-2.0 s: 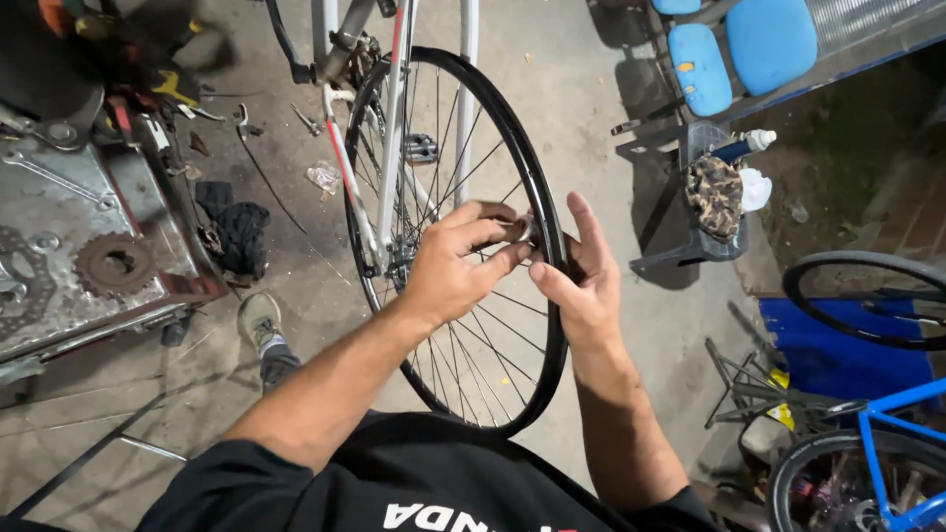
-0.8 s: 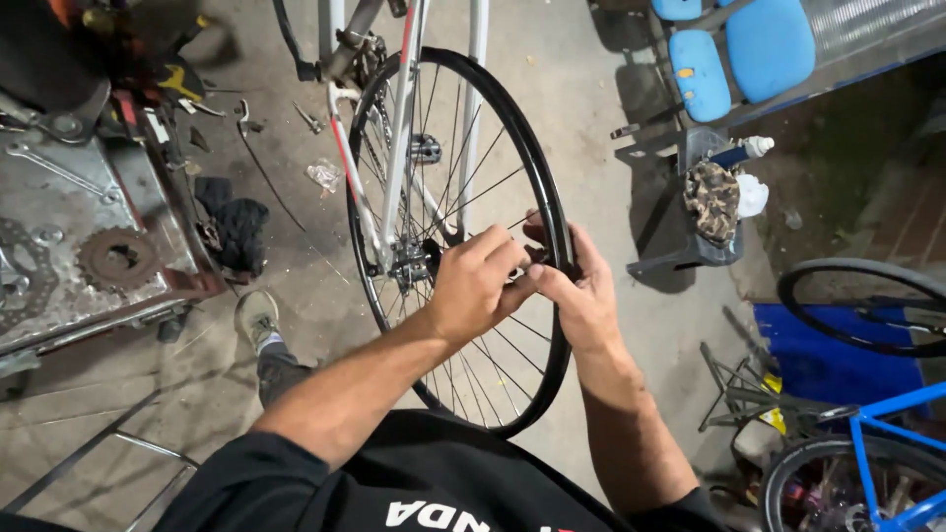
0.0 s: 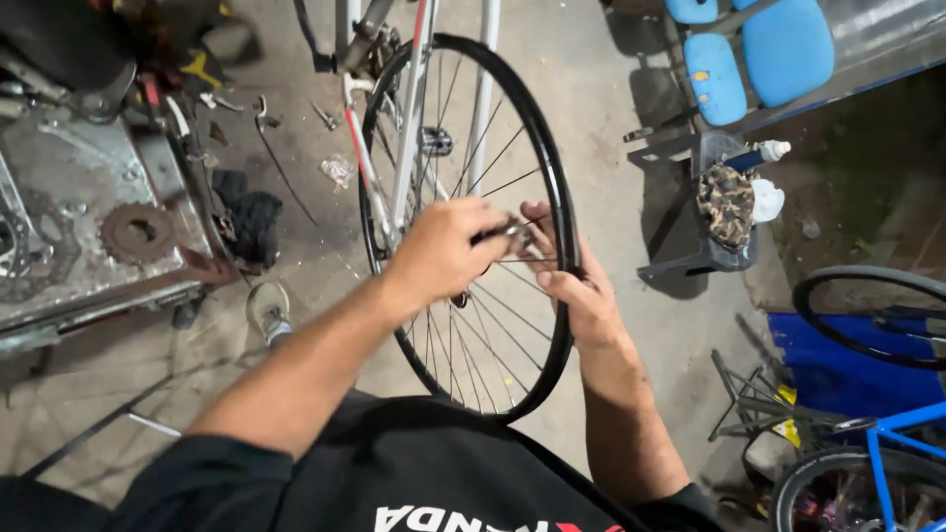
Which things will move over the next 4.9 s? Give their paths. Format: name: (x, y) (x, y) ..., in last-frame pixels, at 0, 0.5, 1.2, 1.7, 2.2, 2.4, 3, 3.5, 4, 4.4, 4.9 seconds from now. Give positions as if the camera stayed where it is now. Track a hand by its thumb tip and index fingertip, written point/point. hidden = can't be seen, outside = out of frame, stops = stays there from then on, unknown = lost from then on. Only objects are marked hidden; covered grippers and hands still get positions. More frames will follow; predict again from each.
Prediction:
black spoked bicycle wheel without tire: (469, 229) (465, 224) (475, 229) (504, 244) (509, 241) (514, 241) (511, 247) (509, 247) (505, 243) (503, 244) (468, 234)
round silver spoke wrench: (514, 233) (538, 221) (533, 222) (513, 213) (524, 224) (519, 218) (507, 233) (503, 210) (509, 228) (501, 230) (517, 199)
left hand: (519, 246)/(507, 245) (542, 214)/(538, 212) (537, 233)/(526, 224) (536, 230)/(521, 202) (536, 234)/(531, 228) (529, 239)/(524, 231) (514, 235)/(511, 226) (522, 224)/(507, 194) (525, 236)/(514, 224) (512, 244)/(501, 233) (536, 218)/(525, 191)
right hand: (534, 275)/(537, 208) (545, 284)/(560, 221) (541, 270)/(580, 220) (524, 278)/(546, 194) (534, 268)/(569, 197) (532, 270)/(557, 190) (533, 265)/(573, 204) (525, 274)/(555, 183) (533, 269)/(567, 194) (522, 270)/(539, 186) (517, 244)/(527, 204)

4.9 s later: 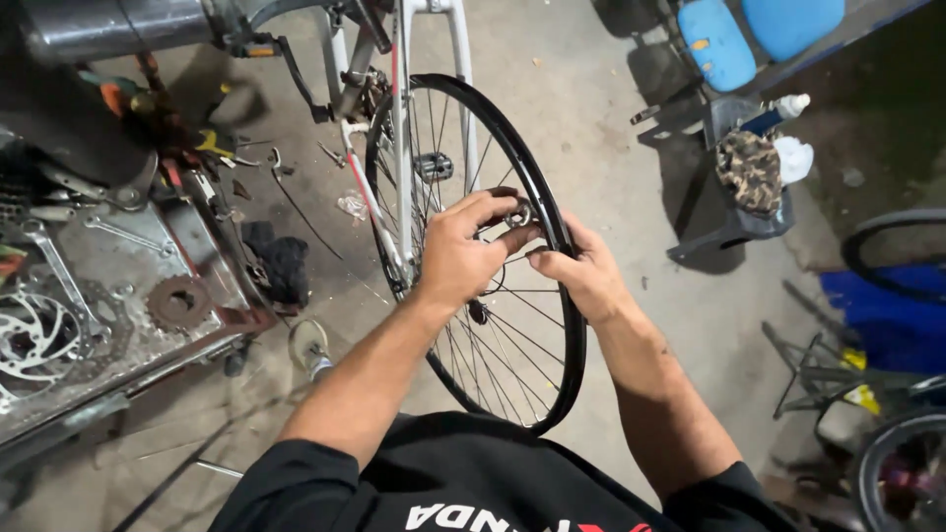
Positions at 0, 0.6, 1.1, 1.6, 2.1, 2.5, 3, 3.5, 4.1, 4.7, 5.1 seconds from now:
black spoked bicycle wheel without tire: (476, 254) (484, 261) (498, 266) (522, 274) (499, 281) (454, 266) (480, 265) (520, 252) (504, 264) (475, 271) (479, 273)
round silver spoke wrench: (516, 216) (521, 218) (515, 218) (513, 239) (455, 254) (339, 317) (211, 324) (30, 387) hidden hidden hidden
orange T-handle hex key: (7, 263) (7, 263) (7, 263) (7, 263) (7, 263) (7, 263) (7, 263) (7, 263) outside outside (309, 86)
left hand: (537, 231)/(522, 207) (533, 222)/(514, 215) (535, 230)/(515, 206) (535, 240)/(516, 234) (463, 266)/(446, 264) (351, 325)/(336, 326) (247, 325)/(210, 339) (66, 383)/(64, 378) outside (12, 222)/outside (351, 71)/(296, 48)
right hand: (525, 257)/(529, 216) (534, 259)/(555, 200) (531, 269)/(547, 191) (536, 276)/(553, 193) (536, 379)/(529, 340) (478, 481)/(498, 472) (507, 425)/(515, 413) (508, 411)/(512, 413) (494, 422)/(501, 415) (525, 416)/(538, 378) (534, 399)/(546, 355)

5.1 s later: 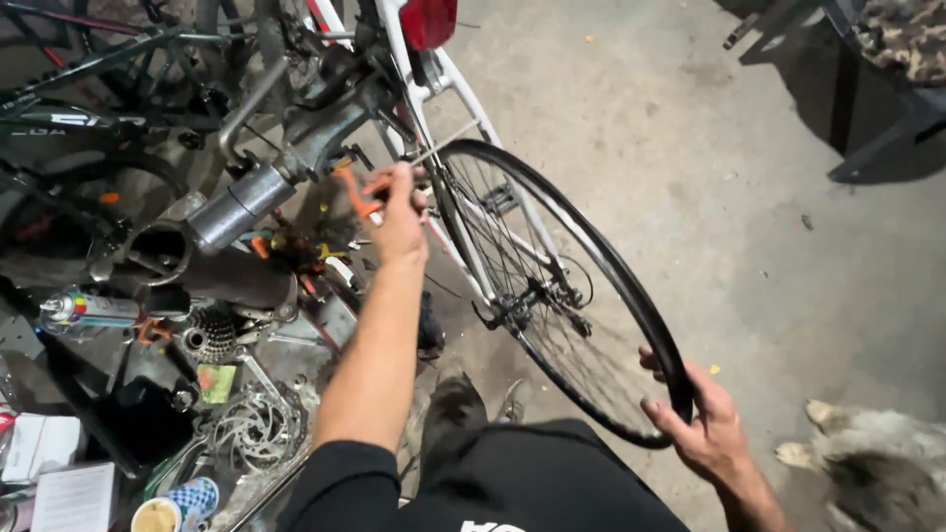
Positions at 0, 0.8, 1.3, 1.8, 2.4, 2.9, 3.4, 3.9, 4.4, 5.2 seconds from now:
orange T-handle hex key: (378, 189) (404, 177) stops
left hand: (400, 169)/(361, 167) (427, 157)/(421, 164) stops
right hand: (646, 402)/(650, 355) (661, 519)/(658, 509) (636, 448)/(647, 425) (635, 446)/(645, 430) (641, 450)/(649, 430) (640, 452)/(649, 432) (640, 452)/(649, 431) (641, 453)/(651, 431) (641, 446)/(649, 431) (668, 430)/(692, 388)

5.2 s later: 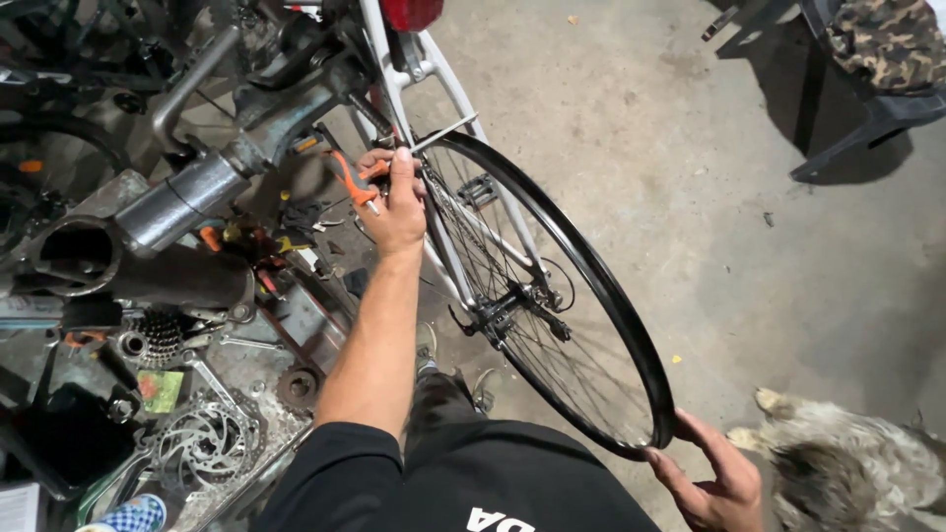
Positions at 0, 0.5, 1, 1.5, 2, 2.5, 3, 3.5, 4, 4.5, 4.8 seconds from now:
black spoked bicycle wheel without tire: (544, 297) (546, 296) (541, 296) (550, 297) (552, 292) (555, 283) (535, 289) (535, 290) (536, 278) stops
round silver spoke wrench: hidden hidden hidden hidden hidden hidden hidden (483, 316) (575, 287) (573, 278) (564, 275)
orange T-handle hex key: (375, 173) (374, 174) (371, 174) (372, 174) (353, 187) (252, 426) (205, 429) (155, 432) hidden hidden hidden
left hand: (400, 151)/(396, 158) (400, 150)/(397, 158) (400, 152)/(393, 156) (402, 152)/(396, 159) (397, 155)/(392, 164) (283, 375)/(288, 400) (186, 398)/(177, 425) (501, 321)/(492, 320) (586, 295)/(574, 290) (588, 283)/(571, 286) (585, 279)/(564, 278)
right hand: (652, 453)/(678, 411) (658, 440)/(680, 402) (638, 380)/(658, 333) (656, 455)/(659, 417) (683, 448)/(668, 397) (516, 182)/(494, 176) (554, 248)/(529, 224) (582, 305)/(569, 254) (606, 328)/(595, 288) (613, 314)/(604, 283) (607, 311)/(595, 264)

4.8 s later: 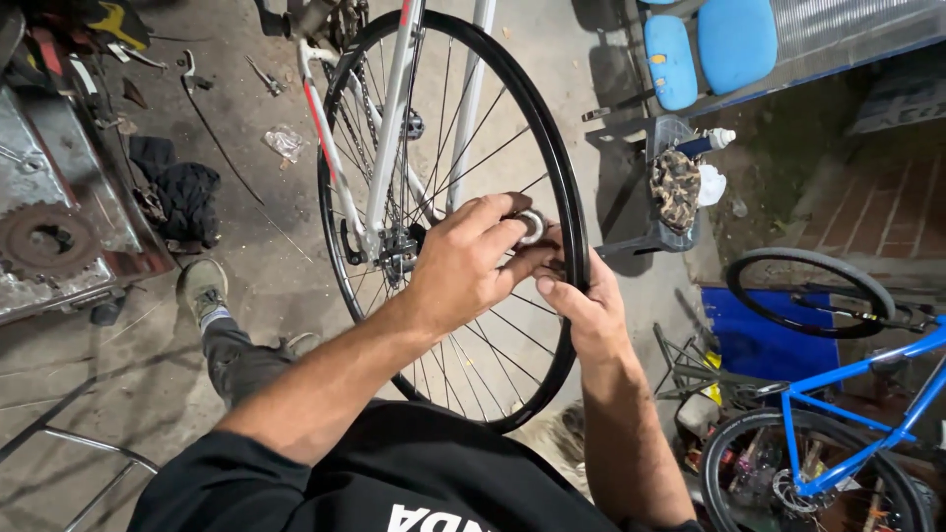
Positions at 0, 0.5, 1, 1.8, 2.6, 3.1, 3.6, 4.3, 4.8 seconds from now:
black spoked bicycle wheel without tire: (454, 222) (454, 220) (453, 224) (452, 225) (455, 225) (454, 230) (451, 234) (467, 237) (463, 239)
round silver spoke wrench: (528, 228) (533, 234) (532, 235) (536, 236) (535, 230) (540, 239) (541, 250) stops
left hand: (545, 240)/(528, 230) (547, 250)/(531, 238) (536, 254)/(529, 240) (553, 255)/(533, 222) (546, 250)/(537, 236) (552, 251)/(550, 235) (558, 229)/(558, 231) (530, 259)/(534, 266) (540, 267)/(543, 235)
right hand: (540, 281)/(542, 233) (544, 285)/(547, 239) (540, 285)/(542, 240) (546, 287)/(549, 246) (541, 288)/(576, 208) (543, 294)/(574, 205) (574, 273)/(565, 244) (554, 258)/(547, 250) (543, 281)/(546, 252)

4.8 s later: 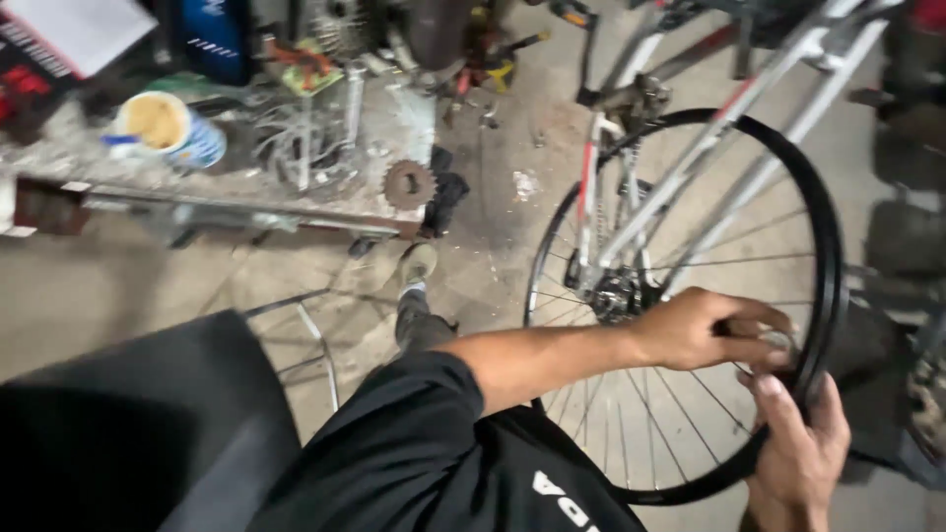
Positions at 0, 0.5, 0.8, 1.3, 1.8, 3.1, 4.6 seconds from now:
round silver spoke wrench: (778, 343) (780, 318) (777, 316) (779, 320) (782, 324) (776, 326) (758, 352)
left hand: (772, 356)/(784, 332) (783, 342)/(791, 297) (778, 342)/(788, 322) (779, 339)/(789, 333) (768, 319)/(781, 304) (794, 334)/(789, 323) (753, 367)/(763, 354)
right hand: (764, 375)/(778, 352) (766, 363)/(781, 342) (762, 370)/(776, 338) (776, 369)/(814, 303) (762, 378)/(809, 339) (765, 367)/(774, 347) (778, 346)/(781, 324)

